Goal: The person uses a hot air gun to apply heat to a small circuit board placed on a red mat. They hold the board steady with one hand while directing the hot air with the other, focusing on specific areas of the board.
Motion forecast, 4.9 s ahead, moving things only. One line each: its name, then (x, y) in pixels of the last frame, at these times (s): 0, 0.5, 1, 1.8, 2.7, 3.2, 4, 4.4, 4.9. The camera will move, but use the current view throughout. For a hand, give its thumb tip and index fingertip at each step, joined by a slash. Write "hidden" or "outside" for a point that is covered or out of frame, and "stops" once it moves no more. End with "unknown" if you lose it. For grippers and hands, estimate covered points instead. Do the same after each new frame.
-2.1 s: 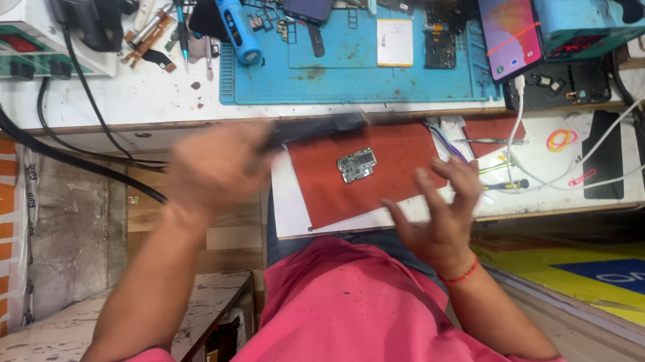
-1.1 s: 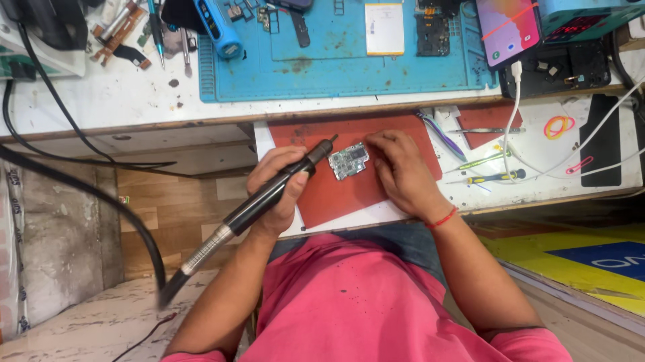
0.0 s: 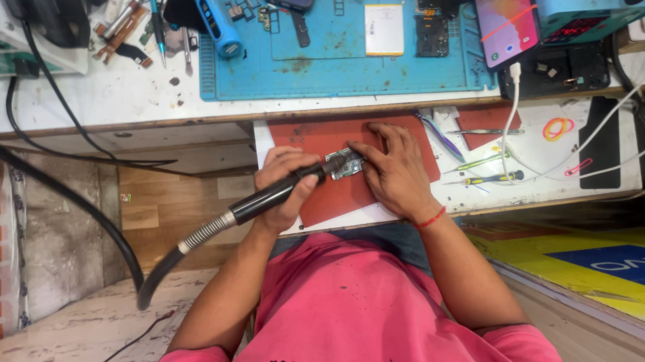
black hot air gun handpiece with hose: (274, 195) (278, 201) (275, 203) (286, 197) (283, 204) (291, 205) (276, 191) (288, 197) (281, 188)
left hand: (319, 182)/(316, 162) (321, 187)/(318, 167) (323, 190)/(317, 167) (327, 181)/(319, 157) (329, 187)/(321, 163) (331, 185)/(323, 161) (324, 180)/(317, 157) (337, 189)/(328, 162) (330, 174)/(320, 147)
right hand: (367, 164)/(352, 143) (364, 160)/(355, 140) (364, 165)/(359, 141) (367, 157)/(359, 134) (371, 158)/(361, 135) (370, 157)/(359, 133) (371, 159)/(358, 135) (374, 158)/(360, 136) (374, 154)/(359, 131)

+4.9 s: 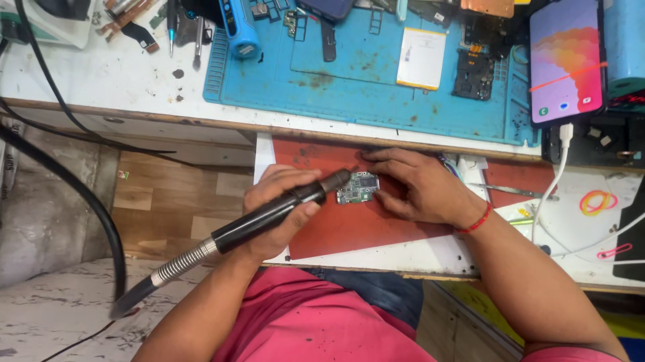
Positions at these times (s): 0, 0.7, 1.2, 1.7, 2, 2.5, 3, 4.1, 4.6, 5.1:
black hot air gun handpiece with hose: (267, 216) (270, 221) (278, 230) (283, 233) (270, 199) (274, 214) (271, 210) (269, 216) (254, 205) (263, 215)
left hand: (324, 211)/(320, 179) (326, 219)/(321, 185) (328, 227)/(324, 191) (333, 232)/(330, 197) (319, 200)/(323, 179) (321, 209)/(323, 185) (325, 212)/(324, 184) (321, 205)/(316, 177) (302, 197)/(309, 174) (314, 207)/(312, 179)
right hand: (380, 194)/(368, 165) (381, 193)/(369, 168) (382, 196)/(372, 170) (382, 196)/(373, 170) (380, 200)/(374, 170) (382, 204)/(378, 176) (382, 201)/(376, 173) (379, 199)/(368, 173) (380, 198)/(368, 171) (378, 192)/(368, 164)

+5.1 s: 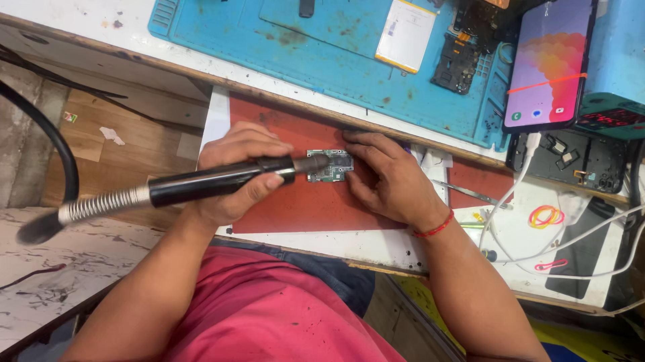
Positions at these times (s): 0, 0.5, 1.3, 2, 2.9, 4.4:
black hot air gun handpiece with hose: (222, 181) (225, 182) (237, 195) (231, 184) (235, 190) (229, 191)
left hand: (280, 180)/(282, 150) (289, 185)/(288, 153) (292, 186)/(293, 156) (289, 191)/(290, 160) (292, 188)/(289, 159) (285, 187)/(285, 159)

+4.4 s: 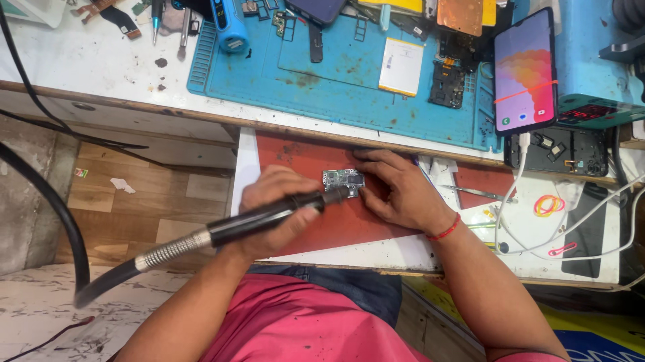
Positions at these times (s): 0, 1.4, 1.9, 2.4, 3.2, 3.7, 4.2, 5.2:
right hand: (364, 192)/(359, 165) (365, 191)/(358, 164) (362, 191)/(356, 166) (363, 189)/(355, 163) (364, 188)/(357, 165) (370, 204)/(362, 180) (364, 192)/(353, 167) (360, 190)/(349, 163)

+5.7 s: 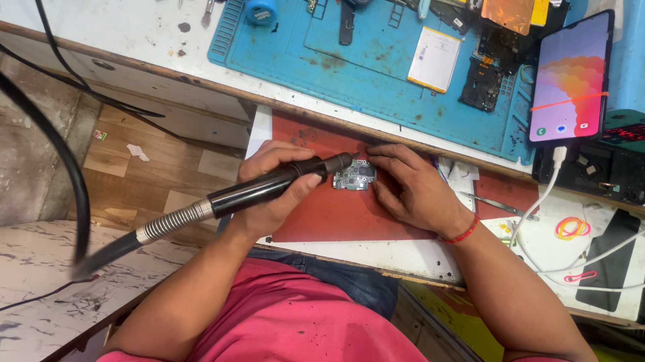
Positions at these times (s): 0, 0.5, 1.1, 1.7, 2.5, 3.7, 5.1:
black hot air gun handpiece with hose: (266, 187) (272, 196) (268, 189) (281, 203) (276, 198) (271, 199) (267, 195)
left hand: (323, 187)/(315, 162) (325, 192)/(319, 167) (325, 191)/(317, 164) (331, 201)/(323, 171) (328, 195)/(320, 166) (319, 195)/(315, 172) (320, 191)/(313, 166)

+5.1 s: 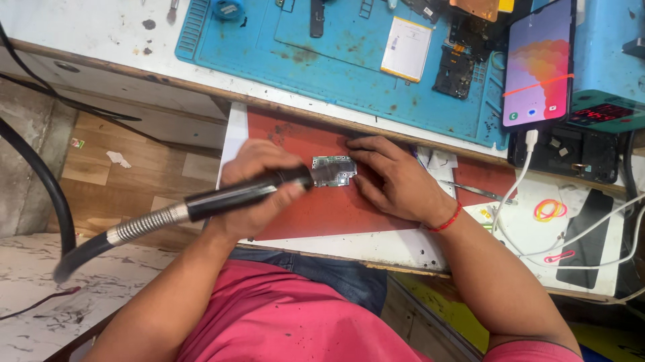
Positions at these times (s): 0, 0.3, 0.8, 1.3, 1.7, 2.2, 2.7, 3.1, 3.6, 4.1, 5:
left hand: (301, 187)/(293, 162) (307, 193)/(298, 168) (304, 195)/(299, 171) (304, 192)/(297, 166) (306, 195)/(301, 173) (303, 193)/(296, 167) (304, 191)/(297, 165) (303, 186)/(295, 162) (306, 190)/(296, 165) (302, 191)/(295, 166) (301, 193)/(299, 174)
right hand: (358, 181)/(349, 154) (358, 181)/(351, 154) (357, 179)/(350, 152) (358, 178)/(351, 155) (358, 178)/(352, 155) (359, 178)/(352, 156) (357, 177)/(350, 153) (356, 179)/(347, 149) (355, 178)/(347, 149) (351, 201)/(348, 178) (359, 265)/(362, 238)

